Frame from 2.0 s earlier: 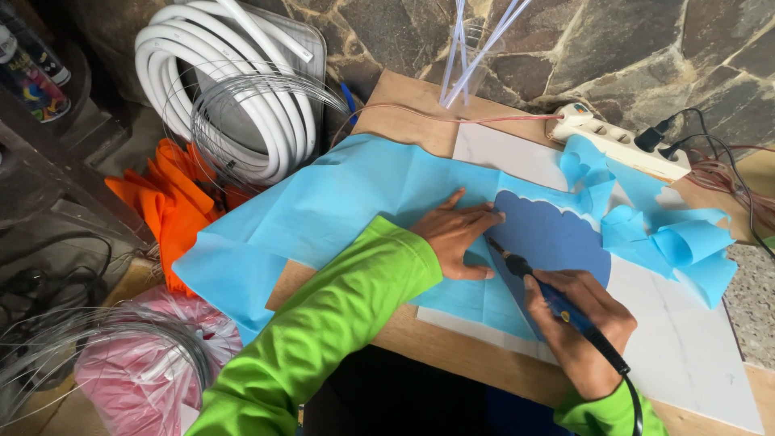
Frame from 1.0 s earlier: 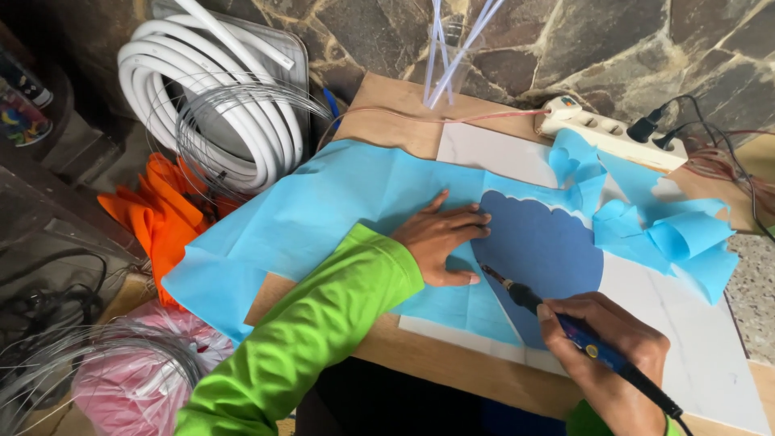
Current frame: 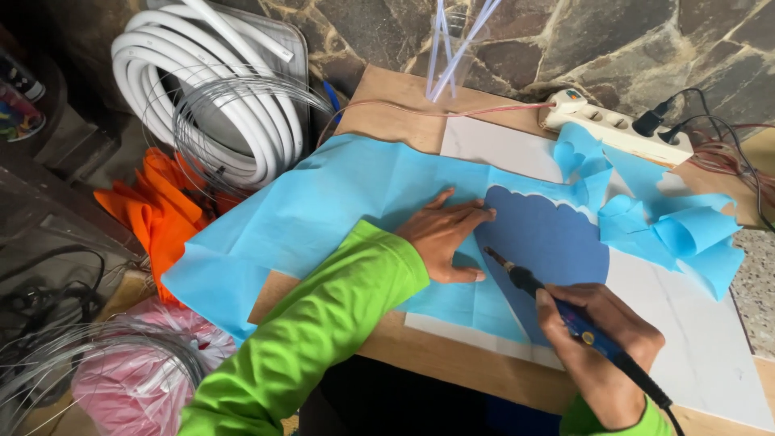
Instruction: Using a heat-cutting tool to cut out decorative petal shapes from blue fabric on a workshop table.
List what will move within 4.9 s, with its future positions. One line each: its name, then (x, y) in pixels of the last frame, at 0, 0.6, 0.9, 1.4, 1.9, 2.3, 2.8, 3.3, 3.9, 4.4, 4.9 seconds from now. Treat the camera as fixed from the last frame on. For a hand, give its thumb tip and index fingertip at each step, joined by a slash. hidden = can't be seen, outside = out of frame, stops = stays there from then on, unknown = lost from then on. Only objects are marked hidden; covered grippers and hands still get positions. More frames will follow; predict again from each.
blue and black soldering iron: (572, 320) (551, 305) (552, 307) (586, 327) (679, 336) (545, 230) (528, 225) (530, 221) (542, 218) (671, 281) (561, 265)
large light blue fabric sheet: (322, 216) (322, 216) (322, 216) (322, 216) (322, 216) (322, 216) (322, 216) (339, 213) (334, 210) (314, 216) (314, 216)
left hand: (480, 279)/(492, 217) (480, 279)/(490, 215) (479, 279)/(490, 215) (480, 279)/(493, 215) (480, 277)/(494, 215) (484, 279)/(494, 220) (482, 279)/(476, 206) (471, 231)/(471, 194) (485, 239)/(492, 214) (484, 245)/(492, 199) (478, 263)/(491, 195)
right hand: (542, 295)/(549, 291) (524, 284)/(530, 282) (525, 287)/(532, 285) (555, 305)/(562, 314) (632, 341)/(659, 287) (520, 239)/(526, 228) (503, 244)/(519, 229) (506, 243)/(521, 226) (529, 233)/(525, 218) (674, 286)/(669, 273) (536, 254)/(544, 243)

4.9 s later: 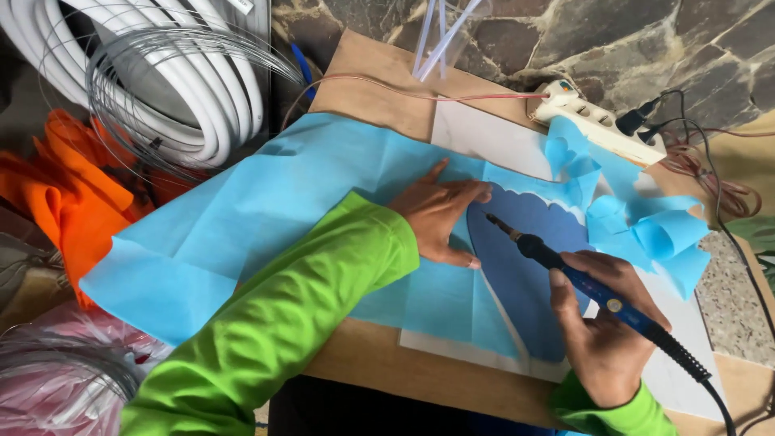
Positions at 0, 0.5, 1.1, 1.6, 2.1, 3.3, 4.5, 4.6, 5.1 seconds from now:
blue and black soldering iron: (587, 286) (565, 264) (561, 265) (564, 282) (570, 301) (567, 267) (578, 298) (584, 305) (688, 274)
right hand: (559, 271)/(568, 260) (536, 253)/(548, 244) (531, 252)/(544, 245) (535, 264)/(539, 258) (542, 285)/(546, 277) (538, 249)/(546, 244) (546, 279)/(551, 275) (552, 286)/(553, 284) (673, 263)/(666, 248)

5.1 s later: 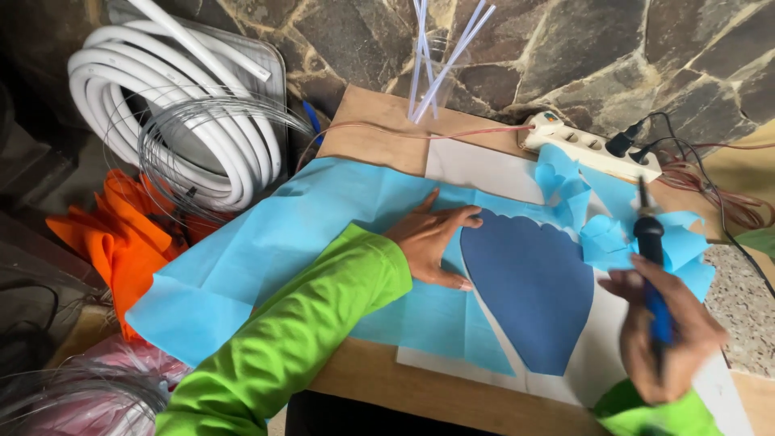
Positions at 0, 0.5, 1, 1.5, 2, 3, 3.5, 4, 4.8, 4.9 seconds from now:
blue and black soldering iron: (654, 285) (540, 248) (543, 250) (649, 250) (575, 259) (557, 262) (555, 270) (551, 255) (553, 262) (575, 272)
left hand: (467, 292)/(482, 211) (472, 291)/(486, 210) (517, 300)/(516, 262) (515, 315)/(524, 290) (522, 325)/(518, 284) stops
right hand: (640, 275)/(631, 262) (515, 267)/(534, 261) (521, 273)/(533, 259) (664, 275)/(622, 216) (549, 250)/(554, 242) (530, 253)/(534, 246) (528, 259)/(531, 256) (527, 246)/(531, 242) (528, 251)/(531, 251) (547, 261)/(548, 260)

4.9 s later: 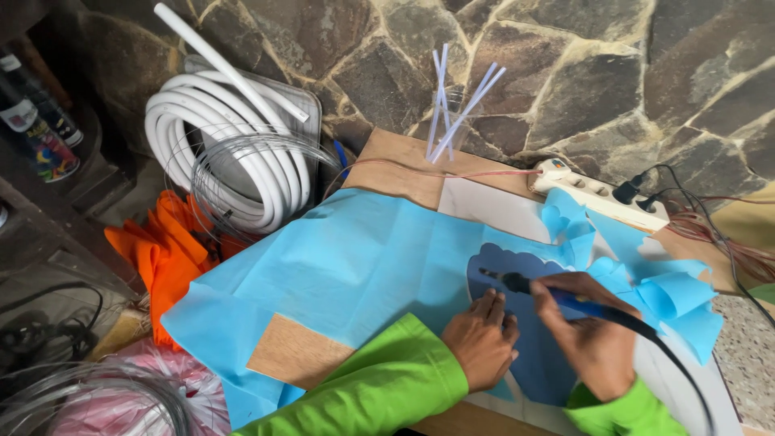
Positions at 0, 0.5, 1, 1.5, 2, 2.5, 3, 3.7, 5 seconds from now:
blue and black soldering iron: (562, 298) outside outside outside (774, 389) outside stops
right hand: (537, 287)/(539, 287) outside outside outside/(737, 361) outside/(727, 362) outside outside outside outside

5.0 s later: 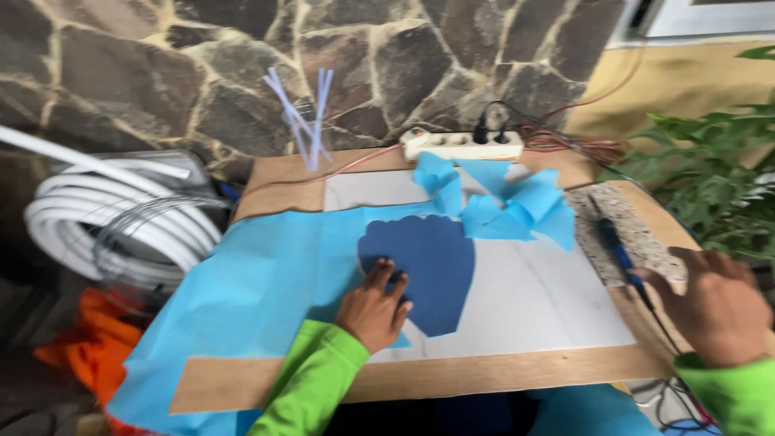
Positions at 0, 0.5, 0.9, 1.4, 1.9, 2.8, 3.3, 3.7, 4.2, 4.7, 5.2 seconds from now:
dark blue petal template: (420, 268) (420, 268) (440, 303) (461, 298) (477, 358) (464, 265) stops
light blue fabric petal: hidden hidden hidden (439, 335) (450, 413) outside outside outside outside outside outside
left hand: (410, 304)/(405, 276) (385, 287)/(382, 257) (359, 266)/(352, 240) (440, 417)/(455, 403) (435, 378)/(435, 408) outside/(305, 429) outside outside (516, 417)/(524, 395) outside/(521, 402) (551, 423)/(539, 397)
right hand: (638, 274)/(673, 252) (422, 332)/(410, 287) (455, 399)/(442, 333) (501, 353)/(508, 342) (517, 424)/outside (491, 312)/(472, 298) outside outside outside outside outside/(583, 435)

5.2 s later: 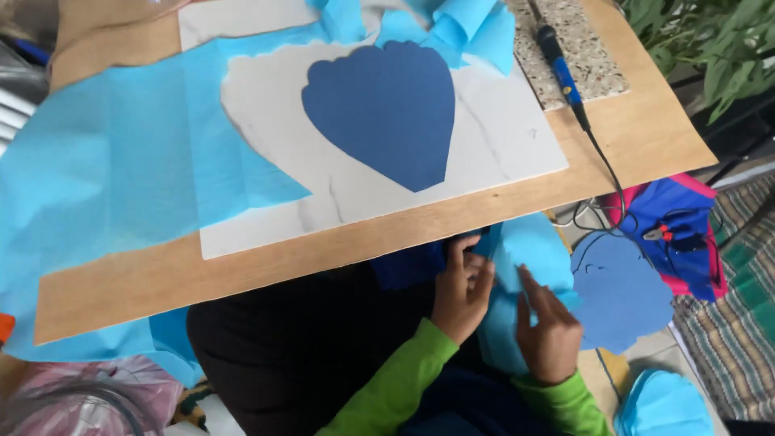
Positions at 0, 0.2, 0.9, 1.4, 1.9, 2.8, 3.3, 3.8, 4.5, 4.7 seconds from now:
dark blue petal template: (385, 110) (385, 110) (385, 110) (385, 110) (385, 110) (385, 110) (385, 110) (385, 110) (471, 98) (438, 55)
large light blue fabric sheet: (121, 163) (121, 163) (121, 163) (121, 163) (121, 163) (121, 163) (121, 163) (121, 163) (205, 170) (217, 167)
light blue fabric petal: (530, 272) (528, 286) (549, 272) (562, 269) (558, 272) (527, 300) hidden hidden hidden hidden
left hand: (491, 263)/(480, 241) (469, 299)/(459, 284) (504, 302)/(492, 302) (494, 291)/(491, 295) (523, 281)/(511, 277) (491, 280)/(488, 279) unknown
right hand: (524, 292)/(521, 268) (577, 283)/(571, 269) (593, 290)/(586, 283) (637, 290)/(630, 274) (608, 294)/(598, 290) (549, 360)/(531, 336) unknown

